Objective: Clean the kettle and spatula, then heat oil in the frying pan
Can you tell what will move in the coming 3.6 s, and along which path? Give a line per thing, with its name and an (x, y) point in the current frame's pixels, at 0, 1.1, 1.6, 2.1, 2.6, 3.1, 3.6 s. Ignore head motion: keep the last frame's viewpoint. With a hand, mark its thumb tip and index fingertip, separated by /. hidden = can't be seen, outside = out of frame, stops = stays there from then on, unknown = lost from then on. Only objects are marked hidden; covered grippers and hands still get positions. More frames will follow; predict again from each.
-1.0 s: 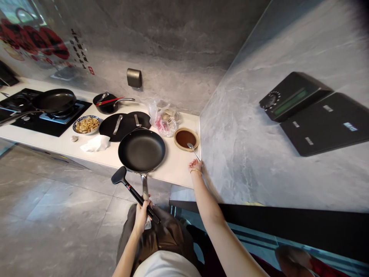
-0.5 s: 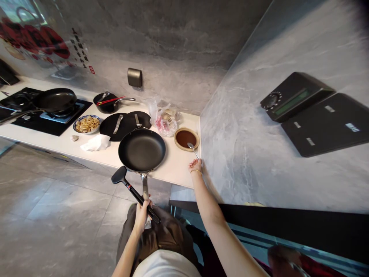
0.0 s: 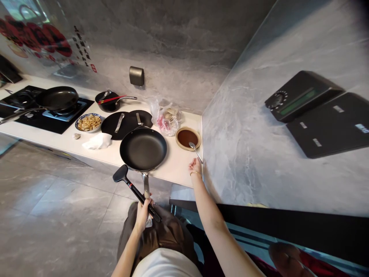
large black frying pan with steel handle: (144, 149) (141, 149) (132, 147) (53, 132) outside outside outside
black spatula with red band: (129, 183) (128, 179) (87, 170) (30, 156) outside outside outside
left hand: (150, 196)/(151, 194) (149, 196)/(153, 196) (149, 198)/(150, 196) (63, 208)/(70, 201) outside outside outside
right hand: (196, 157)/(194, 160) (147, 206)/(151, 191) unknown

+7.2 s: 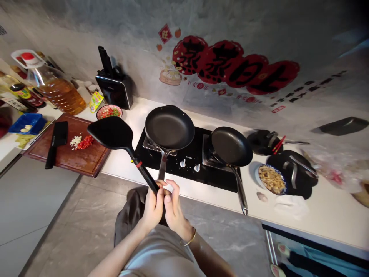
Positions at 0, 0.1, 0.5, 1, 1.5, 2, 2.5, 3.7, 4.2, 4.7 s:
black spatula with red band: (135, 158) (131, 159) (124, 162) (122, 161) (119, 162) (114, 162) (84, 154) hidden (22, 26) (11, 28)
silver stove knob: (183, 163) (183, 163) (183, 163) (184, 164) (187, 163) (190, 161) (203, 162) (203, 162) (203, 162) hidden
left hand: (160, 189)/(164, 185) (153, 187)/(157, 184) (147, 189)/(153, 188) (145, 186)/(150, 185) (138, 187)/(144, 187) (131, 188)/(138, 190) (93, 184)/(100, 189) (55, 146)/(62, 148) (13, 95)/(22, 98) (23, 74)/(27, 74)

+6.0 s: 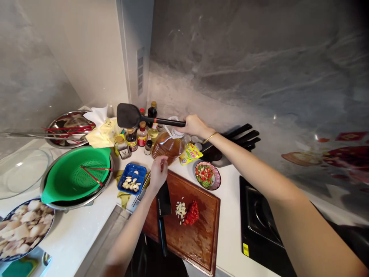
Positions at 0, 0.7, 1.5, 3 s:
black spatula with red band: (153, 120) (152, 124) (167, 117) (161, 87)
red oil bottle cap: hidden hidden (197, 115) (170, 192)
left hand: (165, 162)/(167, 158) (166, 168)/(169, 165) (164, 171)/(168, 169) (147, 191)/(150, 188)
right hand: (175, 129)/(184, 129) (175, 130)/(185, 127) (190, 125)/(192, 122) (165, 115)/(168, 117)

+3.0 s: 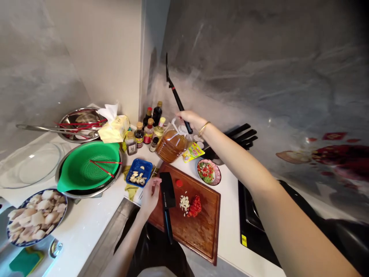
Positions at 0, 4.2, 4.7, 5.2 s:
black spatula with red band: (173, 88) outside outside outside
large plastic bottle of cooking oil: (172, 143) (273, 254) (253, 236) (273, 256)
right hand: (175, 114)/(178, 116) outside/(353, 266) outside/(350, 262) outside

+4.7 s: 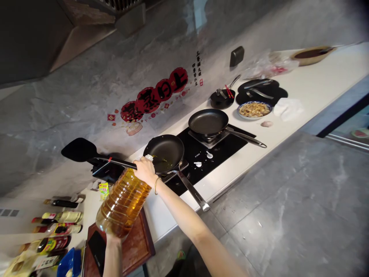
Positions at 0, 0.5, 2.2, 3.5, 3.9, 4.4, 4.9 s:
black spatula with red band: (107, 158) (90, 171) outside (132, 213) (254, 203) (256, 204) (256, 210)
large plastic bottle of cooking oil: (124, 202) (128, 202) (60, 210) (73, 212) stops
left hand: (112, 208)/(119, 204) (126, 202)/(136, 199) (56, 221)/(73, 210) (159, 225)/(169, 225) (193, 192)/(201, 200) (181, 193)/(192, 201) (185, 197)/(195, 205)
right hand: (135, 168)/(135, 165) (123, 170)/(125, 166) outside/(6, 216) (125, 258)/(140, 271) (252, 251)/(277, 270) (263, 251)/(285, 269) (266, 258)/outside

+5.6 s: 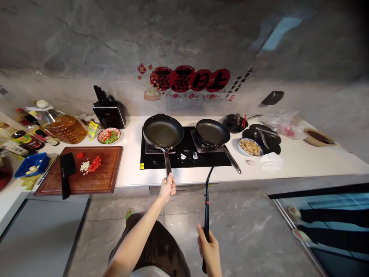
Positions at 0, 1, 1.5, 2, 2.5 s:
black spatula with red band: (207, 200) (198, 200) (197, 199) (193, 185) (74, 190)
left hand: (172, 172)/(173, 181) (172, 174)/(174, 182) (172, 169)/(173, 178) (157, 168)/(163, 173) outside
right hand: (197, 224)/(201, 236) (191, 224)/(195, 237) (190, 223)/(194, 236) (181, 215)/(184, 217) (65, 230)/(86, 220)

